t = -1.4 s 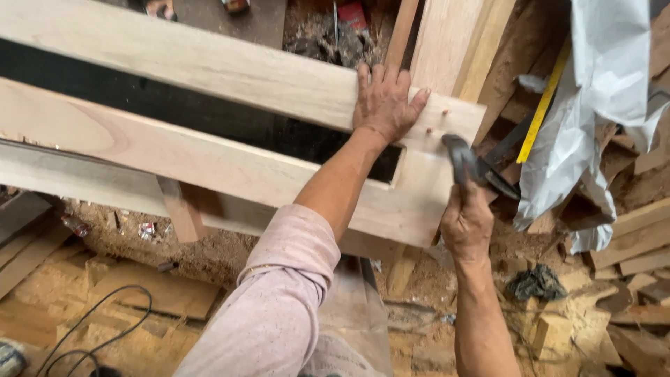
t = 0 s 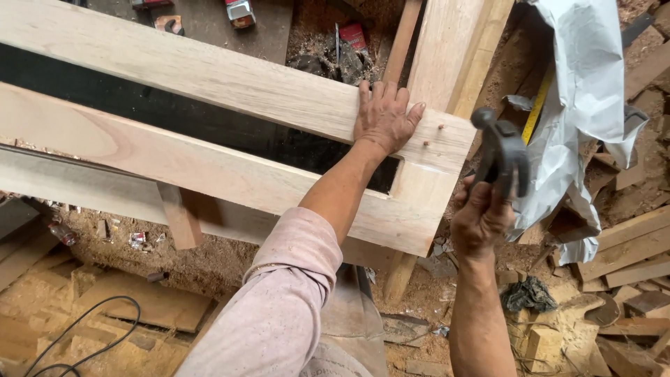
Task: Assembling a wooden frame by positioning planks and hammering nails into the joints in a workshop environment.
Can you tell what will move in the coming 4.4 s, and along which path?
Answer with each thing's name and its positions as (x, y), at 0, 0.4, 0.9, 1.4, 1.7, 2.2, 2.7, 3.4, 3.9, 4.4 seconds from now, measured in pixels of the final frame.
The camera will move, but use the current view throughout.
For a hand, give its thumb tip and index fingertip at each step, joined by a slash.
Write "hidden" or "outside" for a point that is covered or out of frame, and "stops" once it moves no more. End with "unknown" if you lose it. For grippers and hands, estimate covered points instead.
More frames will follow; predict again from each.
dark steel claw hammer: (500, 157) (484, 152) (473, 146) (463, 148) (469, 145) (473, 141) (462, 142) (448, 161) (458, 154) (478, 173)
right hand: (488, 180)/(502, 153) (474, 175)/(490, 149) (471, 172)/(478, 142) (464, 173)/(472, 148) (465, 173)/(476, 148) (468, 165)/(459, 158) (460, 166)/(464, 148) (452, 185)/(451, 158) (456, 183)/(466, 157) (460, 202)/(475, 185)

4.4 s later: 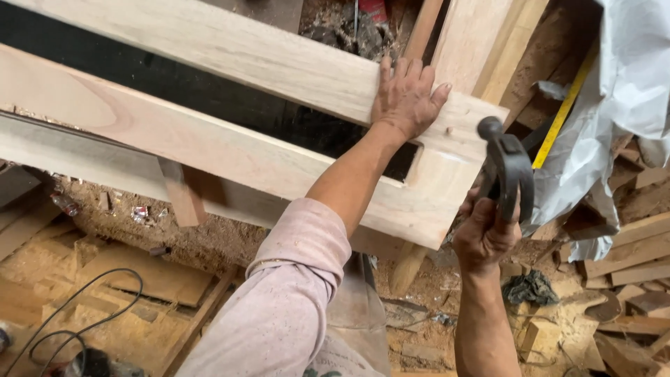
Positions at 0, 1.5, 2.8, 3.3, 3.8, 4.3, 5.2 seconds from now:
dark steel claw hammer: (507, 171) (505, 157) (473, 154) (501, 135) (483, 168) (469, 152) (475, 235)
left hand: (446, 89)/(425, 87) (445, 90)/(424, 90) (446, 88)/(427, 87) (446, 87)/(425, 89) (446, 92)/(422, 89) (447, 92)/(423, 89) (461, 131)/(438, 92)
right hand: (483, 200)/(504, 184) (492, 188)/(505, 162) (470, 179)/(483, 152) (492, 163)/(518, 139) (479, 196)/(491, 172) (466, 174)/(471, 155) (464, 259)/(475, 236)

